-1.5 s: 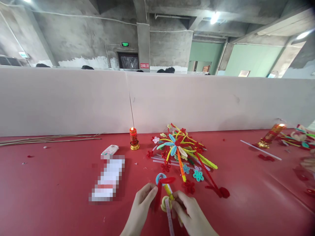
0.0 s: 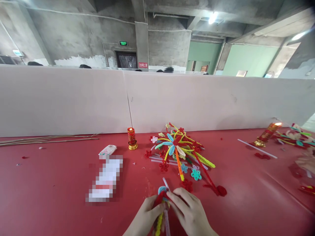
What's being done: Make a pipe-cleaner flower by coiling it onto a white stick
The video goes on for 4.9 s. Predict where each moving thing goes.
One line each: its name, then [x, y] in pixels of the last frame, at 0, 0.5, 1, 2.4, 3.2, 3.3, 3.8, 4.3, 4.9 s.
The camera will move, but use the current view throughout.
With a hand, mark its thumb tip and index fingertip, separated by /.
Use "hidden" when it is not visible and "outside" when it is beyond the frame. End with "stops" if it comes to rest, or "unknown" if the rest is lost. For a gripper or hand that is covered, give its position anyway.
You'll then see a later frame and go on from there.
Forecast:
blue coil flower with red bow and yellow stem: [161, 210] [161, 212] [161, 200] [161, 208] [152, 207] [137, 199] [141, 178] [145, 181] [145, 181]
yellow coil flower on pale lilac stick: [166, 215] [166, 215] [166, 215] [166, 215] [166, 215] [166, 215] [166, 215] [166, 215] outside
left hand: [167, 201]/[167, 209] [168, 205]/[168, 211] [166, 196]/[165, 205] [165, 207]/[166, 210] [156, 194]/[157, 198] [145, 180]/[144, 184] [146, 181]/[138, 168] [148, 189]/[150, 175] outside/[175, 235]
right hand: [174, 200]/[167, 195] [175, 198]/[171, 198] [172, 202]/[168, 201] [173, 205]/[165, 199] [174, 203]/[168, 195] [175, 200]/[170, 187] [180, 189]/[174, 187] [178, 202]/[173, 198] [181, 200]/[175, 199]

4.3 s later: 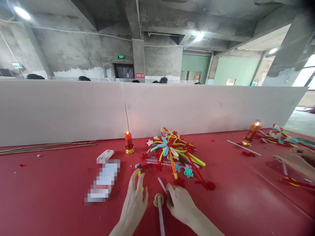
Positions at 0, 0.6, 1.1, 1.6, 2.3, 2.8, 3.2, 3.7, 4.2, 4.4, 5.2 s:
yellow coil flower on pale lilac stick: [160, 208] [159, 206] [157, 195] [162, 196] [163, 195] [161, 197] [158, 198] [159, 198] [161, 200] [160, 200] [159, 201]
left hand: [144, 187]/[145, 174] [164, 228]/[168, 227] [157, 229]/[163, 211] [154, 206]/[159, 196] unknown
right hand: [172, 199]/[167, 196] [174, 197]/[169, 195] [161, 196]/[156, 205] [160, 194]/[160, 198] [161, 192]/[163, 199] [159, 194]/[162, 201] [160, 191]/[162, 199] [161, 191]/[164, 199] [161, 190]/[164, 200] [160, 190]/[164, 200] [160, 193]/[163, 204]

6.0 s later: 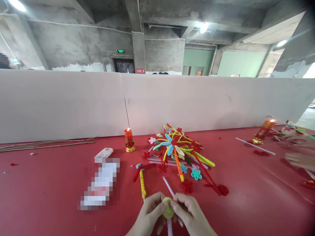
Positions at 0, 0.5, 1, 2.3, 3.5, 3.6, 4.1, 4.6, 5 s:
yellow coil flower on pale lilac stick: [168, 214] [167, 215] [165, 210] [169, 210] [166, 195] [165, 197] [164, 198] [170, 210] [172, 207]
left hand: [169, 198]/[167, 210] [168, 198]/[165, 210] [164, 192]/[162, 204] [169, 198]/[169, 209] [158, 190]/[160, 194] [158, 189]/[159, 197] [157, 186]/[158, 194] [166, 194]/[164, 204] [168, 198]/[168, 200]
right hand: [168, 200]/[175, 214] [168, 199]/[174, 214] [166, 201]/[169, 213] [170, 195]/[174, 209] [163, 215]/[167, 219] [163, 219]/[168, 222] [164, 222]/[170, 224] [169, 197]/[173, 210] [170, 194]/[173, 208]

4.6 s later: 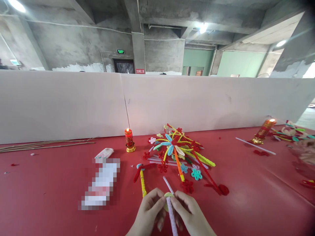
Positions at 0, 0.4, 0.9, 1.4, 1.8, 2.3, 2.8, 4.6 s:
yellow coil flower on pale lilac stick: [170, 210] [173, 207] [171, 208] [171, 208] [169, 206] [164, 198] [165, 199] hidden
translucent white glue stick: [169, 186] [169, 186] [169, 186] [169, 186] [169, 186] [169, 186] [169, 186] [136, 135]
left hand: [166, 194]/[164, 204] [169, 198]/[169, 200] [168, 195]/[167, 206] [168, 196]/[166, 209] [168, 194]/[166, 206] [158, 188]/[157, 199] [159, 191]/[160, 203] unknown
right hand: [169, 196]/[173, 210] [171, 193]/[174, 208] [170, 195]/[175, 209] [170, 195]/[173, 209] [170, 194]/[173, 208] [163, 214]/[166, 223] [161, 211]/[165, 221] [145, 139]/[143, 137]

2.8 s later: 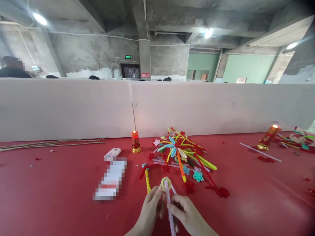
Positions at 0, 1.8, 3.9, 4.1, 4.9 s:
yellow coil flower on pale lilac stick: [168, 195] hidden [175, 198] hidden hidden
translucent white glue stick: [174, 191] [144, 136] [201, 180] [202, 182] [200, 192]
right hand: [165, 205]/[168, 214] [150, 141]/[149, 139] [207, 189]/[195, 185] [199, 194]/[197, 195] [201, 199]/[198, 200]

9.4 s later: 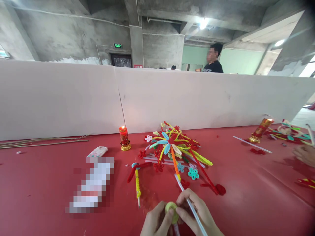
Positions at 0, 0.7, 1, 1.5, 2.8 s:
yellow coil flower on pale lilac stick: [173, 216] [171, 219] [167, 213] [166, 201] [166, 201]
left hand: [174, 206]/[172, 218] [175, 205]/[170, 219] [167, 200]/[165, 207] [157, 193]/[160, 199] [159, 194]/[161, 198]
right hand: [176, 207]/[181, 209] [176, 212]/[179, 211] [177, 217]/[177, 207] [178, 222]/[177, 208] [186, 220]/[178, 212]

